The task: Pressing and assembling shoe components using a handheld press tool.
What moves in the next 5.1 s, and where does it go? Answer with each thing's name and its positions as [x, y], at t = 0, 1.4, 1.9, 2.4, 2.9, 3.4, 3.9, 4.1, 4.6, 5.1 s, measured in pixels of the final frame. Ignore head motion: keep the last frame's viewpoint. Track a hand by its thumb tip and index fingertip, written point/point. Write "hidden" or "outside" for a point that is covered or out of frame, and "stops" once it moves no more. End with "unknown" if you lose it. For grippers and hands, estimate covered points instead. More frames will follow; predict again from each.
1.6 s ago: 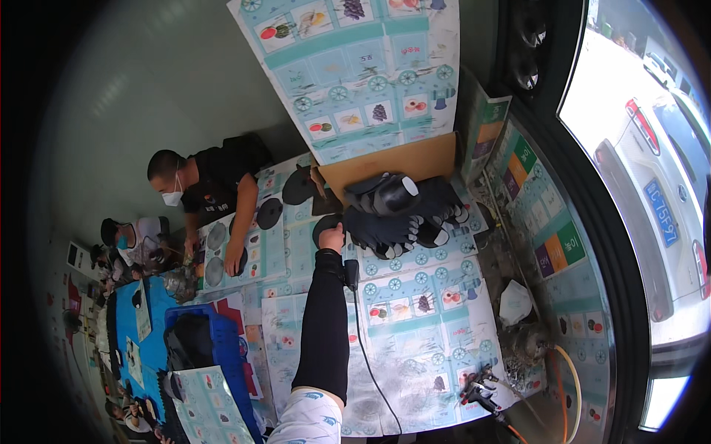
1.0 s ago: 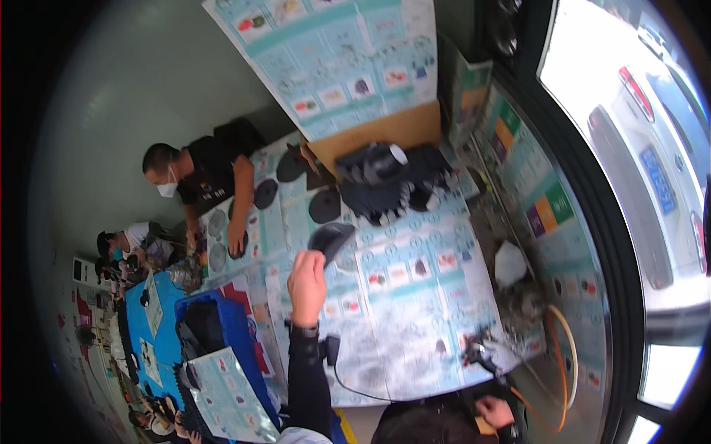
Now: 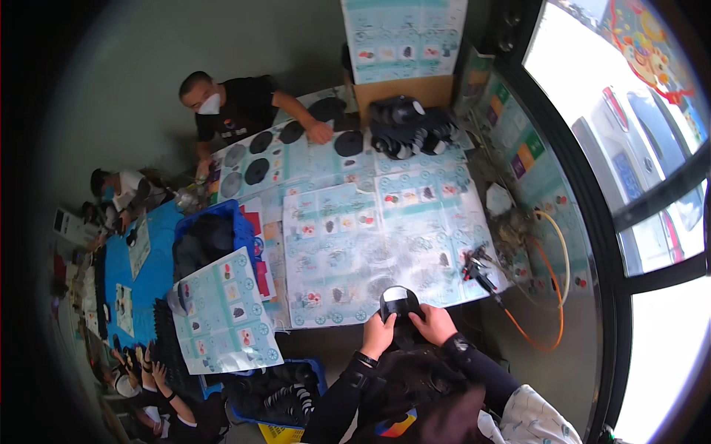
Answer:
black shoe piece with white patch: [400, 307] [405, 269] stops
black spray gun with hoses: [478, 270] [453, 276] [421, 270] [428, 267] [433, 278] [428, 275] [427, 290] [433, 272] [423, 272] [418, 263]
left hand: [395, 312]/[387, 312] [396, 272]/[387, 266] [389, 274]/[389, 271] [393, 273]/[393, 270] [396, 272]/[395, 270] [395, 270]/[392, 269] [397, 270]/[393, 269] [400, 270]/[394, 269] [393, 272]/[386, 270] [363, 281]/[361, 280]
right hand: [411, 314]/[422, 313] [459, 285]/[457, 278] [427, 273]/[428, 269] [436, 272]/[438, 269] [442, 279]/[442, 277] [438, 280]/[436, 276] [435, 292]/[432, 288] [442, 277]/[440, 272] [425, 281]/[425, 276] [425, 269]/[424, 268]

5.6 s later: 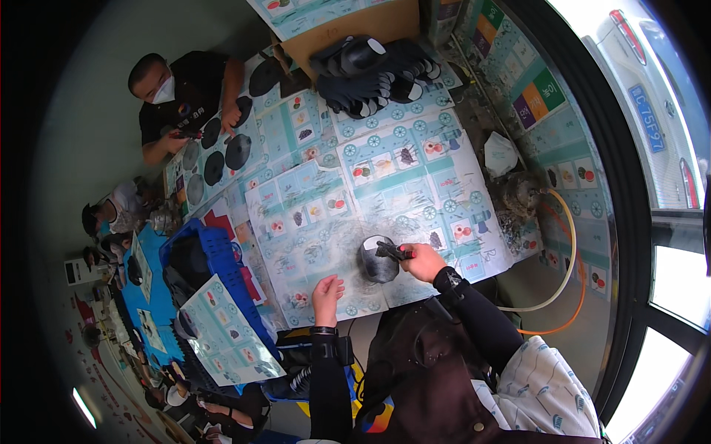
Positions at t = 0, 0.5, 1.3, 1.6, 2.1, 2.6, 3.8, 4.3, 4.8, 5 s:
black spray gun with hoses: [393, 252] [393, 253] [389, 264] [391, 266] [392, 270] [393, 273] [389, 267] [390, 253] stops
right hand: [402, 261]/[400, 254] [402, 260]/[400, 255] [400, 272]/[395, 262] [402, 273]/[398, 266] [402, 276]/[397, 268] [403, 277]/[397, 271] [398, 271]/[395, 264] [396, 261]/[391, 250] [395, 265]/[396, 259] [395, 261]/[395, 256]

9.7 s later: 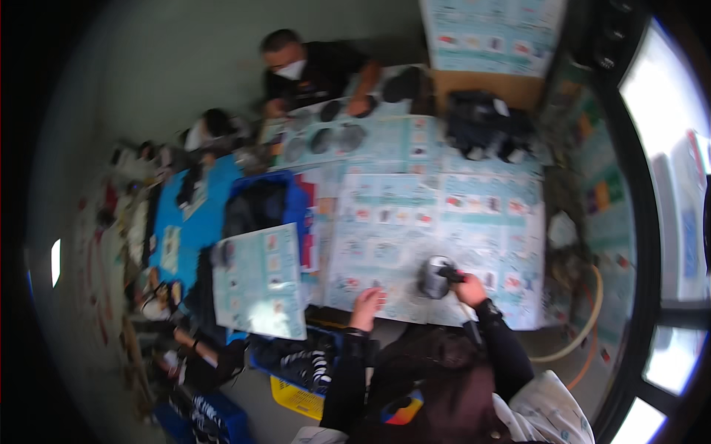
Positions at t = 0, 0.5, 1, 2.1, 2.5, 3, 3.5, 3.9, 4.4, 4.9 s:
black shoe piece with white patch: [435, 276] [435, 276] [435, 276] [435, 276] [435, 276] [435, 276] [435, 276] [435, 276] [448, 283] [248, 255]
black spray gun with hoses: [451, 275] [462, 271] [463, 273] [454, 277] [452, 285] [450, 291] [459, 280] [530, 295] [534, 301] [528, 303]
left hand: [379, 289]/[382, 287] [389, 282]/[393, 282] [388, 282]/[392, 282] [368, 300]/[371, 297] [372, 299]/[376, 297] [373, 298]/[377, 296] [406, 280]/[407, 281] [429, 276]/[424, 277] [434, 280]/[426, 279] [235, 253]/[231, 255]
right hand: [453, 284]/[454, 283] [467, 275]/[468, 276] [470, 278]/[469, 280] [462, 283]/[461, 284] [457, 293]/[461, 299] [456, 296]/[462, 302] [462, 290]/[465, 293] [527, 309]/[536, 298] [536, 309]/[542, 292] [488, 310]/[488, 299]

